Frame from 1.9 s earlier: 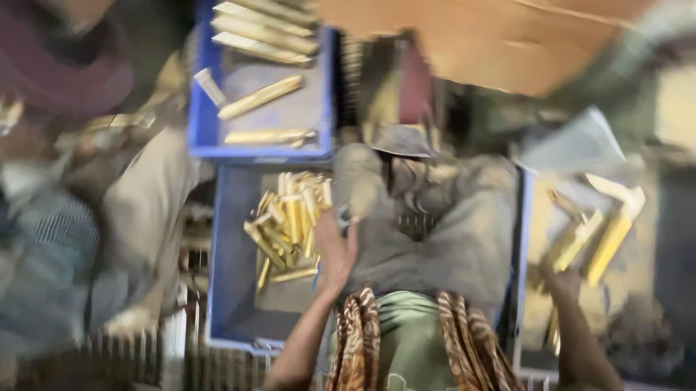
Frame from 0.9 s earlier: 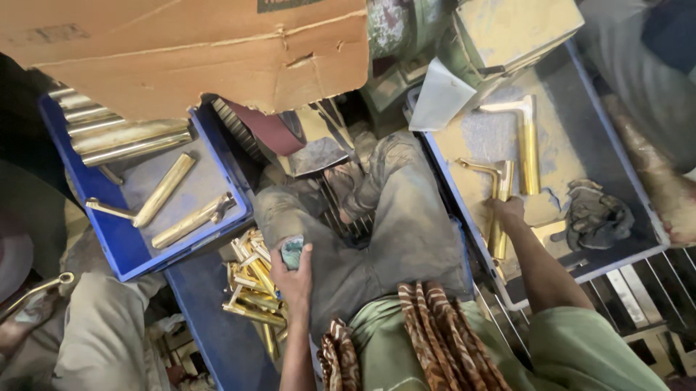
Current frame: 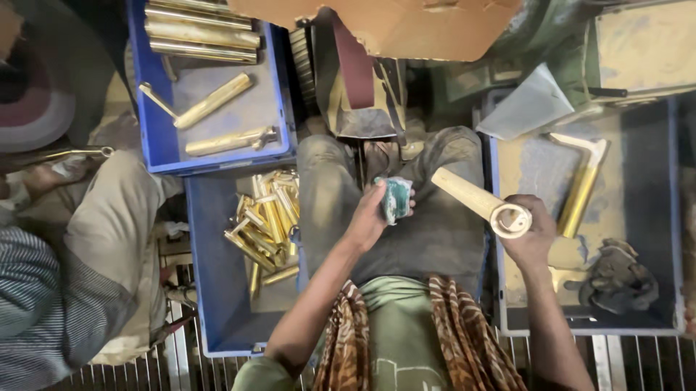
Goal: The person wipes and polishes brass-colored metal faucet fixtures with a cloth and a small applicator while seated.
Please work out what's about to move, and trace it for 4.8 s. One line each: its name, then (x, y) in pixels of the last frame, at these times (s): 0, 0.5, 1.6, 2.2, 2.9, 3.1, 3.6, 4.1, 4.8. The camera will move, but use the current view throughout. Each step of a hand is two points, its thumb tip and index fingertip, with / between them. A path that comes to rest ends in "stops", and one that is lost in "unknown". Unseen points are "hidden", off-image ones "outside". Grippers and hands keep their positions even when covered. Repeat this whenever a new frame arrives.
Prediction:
small green-white polishing cloth: (397, 200) (384, 206) (367, 202) (369, 202) (398, 208) (384, 212) (330, 207) (320, 180) (316, 147)
brass faucet body with spout: (505, 217) (560, 240) (482, 282) stops
brass faucet body with spout: (582, 185) (582, 185) (588, 201) (586, 214) (570, 231) (462, 210) (393, 162) (368, 153) (361, 124)
left hand: (379, 184)/(401, 184) (371, 187)/(389, 192) (352, 181)/(374, 188) (354, 183)/(377, 188) (388, 195)/(402, 194) (372, 203)/(388, 197) (323, 206)/(333, 191) (319, 177)/(324, 164) (316, 141)/(321, 133)
right hand: (491, 213)/(512, 202) (534, 229)/(563, 222) (579, 219)/(608, 205) (561, 208)/(577, 202) (544, 252)/(520, 247) (474, 221)/(448, 222) (408, 155)/(392, 167) (379, 130)/(369, 143) (367, 102)/(357, 116)

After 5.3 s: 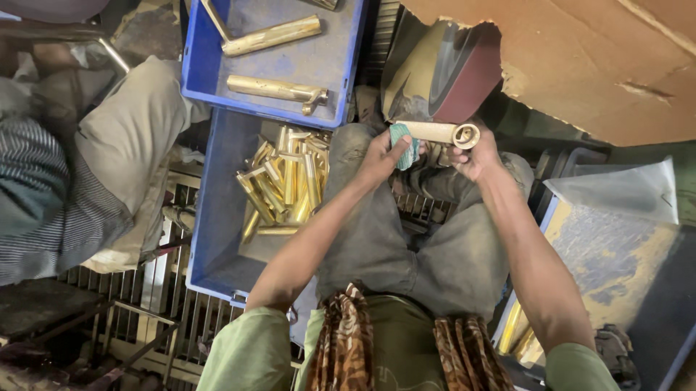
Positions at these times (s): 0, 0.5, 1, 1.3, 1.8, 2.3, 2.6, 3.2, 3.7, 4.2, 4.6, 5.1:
small green-white polishing cloth: (405, 146) (405, 141) (413, 141) (424, 140) (436, 141) (411, 187) (412, 207) (423, 168) (424, 142) (424, 134) (422, 121) (419, 170)
brass faucet body with spout: (457, 137) (457, 133) (464, 138) (475, 138) (489, 142) (492, 212) (499, 264) (497, 231) (502, 181) (500, 157) (498, 151) (506, 215)
left hand: (409, 138)/(417, 133) (409, 132)/(417, 130) (417, 132)/(425, 128) (428, 131)/(434, 127) (441, 134)/(447, 130) (419, 186)/(429, 177) (422, 210)/(436, 199) (427, 156)/(443, 159) (425, 135)/(437, 138) (426, 120)/(434, 127) (423, 120)/(433, 123) (421, 162)/(432, 160)
right hand: (469, 121)/(448, 127) (465, 124)/(453, 126) (474, 123)/(467, 127) (489, 121)/(469, 127) (505, 125)/(484, 135) (487, 228)/(475, 214) (475, 270)/(471, 240) (483, 237)/(482, 218) (491, 171)/(485, 166) (488, 144)/(481, 143) (485, 135)/(478, 137) (489, 216)/(483, 205)

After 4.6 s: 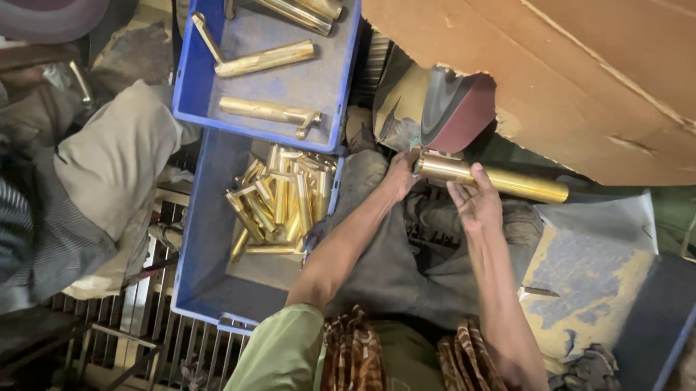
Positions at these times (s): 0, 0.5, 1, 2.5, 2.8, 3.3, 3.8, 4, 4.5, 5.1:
small green-white polishing cloth: (415, 148) (416, 198) (429, 234) (424, 179) (425, 174) (426, 178) (435, 259) (452, 262) (436, 227) (432, 194)
brass faucet body with spout: (489, 179) (500, 243) (487, 285) (466, 231) (468, 227) (468, 233) (474, 288) (498, 265) (479, 255) (475, 225)
left hand: (417, 147)/(426, 150) (418, 191)/(428, 190) (432, 238)/(442, 221) (430, 180)/(435, 175) (429, 173)/(434, 170) (432, 179)/(436, 176) (436, 257)/(456, 248) (448, 256)/(465, 246) (439, 229)/(449, 203) (433, 188)/(439, 181)
right hand: (478, 167)/(470, 167) (484, 245)/(478, 233) (464, 284)/(470, 263) (473, 239)/(477, 223) (474, 235)/(478, 222) (474, 243)/(478, 226) (458, 281)/(475, 263) (455, 267)/(463, 259) (461, 261)/(472, 236) (456, 230)/(466, 216)

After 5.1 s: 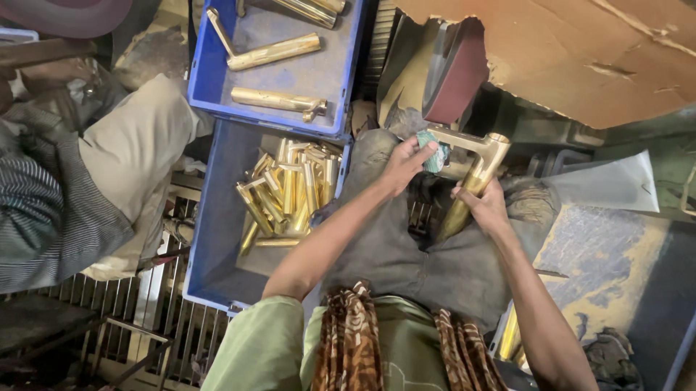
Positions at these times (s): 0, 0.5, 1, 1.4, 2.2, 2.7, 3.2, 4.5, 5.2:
small green-white polishing cloth: (432, 152) (429, 144) (414, 136) (409, 137) (418, 174) (407, 155) (411, 151) (400, 127) (412, 131)
brass faucet body with spout: (475, 182) (467, 175) (453, 170) (448, 172) (494, 182) (459, 178) (445, 165) (444, 172) (446, 176)
left hand: (433, 145)/(438, 140) (428, 135)/(436, 134) (414, 126)/(421, 127) (409, 129)/(416, 128) (421, 180)/(429, 153) (410, 147)/(413, 132) (420, 148)/(410, 133) (396, 112)/(408, 120) (403, 108)/(417, 121)
right hand: (457, 190)/(466, 177) (453, 184)/(459, 170) (438, 173)/(446, 160) (434, 175)/(444, 157) (462, 191)/(476, 170) (442, 187)/(454, 159) (432, 175)/(441, 153) (430, 168)/(448, 152) (428, 172)/(460, 164)

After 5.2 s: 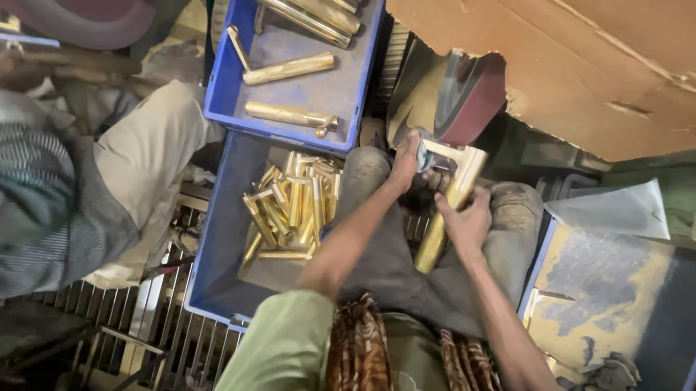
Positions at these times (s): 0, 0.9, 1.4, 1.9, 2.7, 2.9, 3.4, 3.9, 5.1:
small green-white polishing cloth: (421, 154) (447, 204) (449, 188) (450, 182) (446, 173) (447, 170) (443, 168) (442, 165) (437, 175)
brass faucet body with spout: (454, 201) (519, 217) (499, 210) (492, 203) (487, 199) (485, 198) (482, 199) (481, 198) (474, 206)
left hand: (412, 132)/(426, 144) (454, 221)/(458, 183) (454, 191)/(456, 166) (452, 178)/(458, 167) (449, 166)/(455, 164) (448, 163)/(454, 164) (444, 160)/(450, 160) (445, 155)/(450, 156) (440, 163)/(443, 166)
right hand: (436, 197)/(468, 191) (481, 224)/(499, 203) (482, 218)/(496, 196) (478, 209)/(491, 187) (472, 201)/(485, 186) (471, 199)/(483, 186) (469, 198)/(478, 192) (469, 194)/(475, 189) (465, 202)/(472, 195)

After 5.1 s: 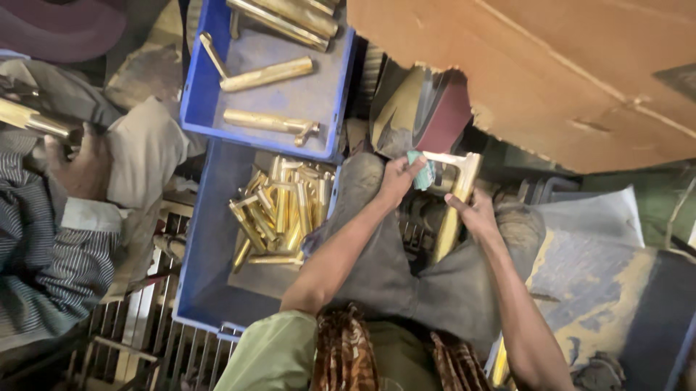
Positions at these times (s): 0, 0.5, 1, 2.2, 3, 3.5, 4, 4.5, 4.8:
small green-white polishing cloth: (421, 171) (426, 164) (420, 160) (408, 156) (403, 171) (434, 244) (429, 240) (408, 192) (387, 189)
brass faucet body with spout: (458, 201) (466, 191) (459, 190) (445, 190) (444, 204) (465, 269) (441, 274) (445, 249) (474, 225)
left hand: (423, 159)/(427, 161) (425, 155)/(431, 156) (419, 151)/(425, 152) (410, 145)/(415, 145) (403, 161)/(408, 160) (439, 240)/(453, 229) (440, 235)/(452, 231) (408, 192)/(421, 186) (393, 193)/(397, 178)
right hand: (449, 197)/(456, 190) (453, 192)/(465, 182) (447, 190)/(456, 180) (437, 184)/(446, 175) (434, 205)/(444, 190) (434, 260)/(469, 250) (423, 271)/(455, 259) (440, 263)/(451, 238) (464, 234)/(477, 210)

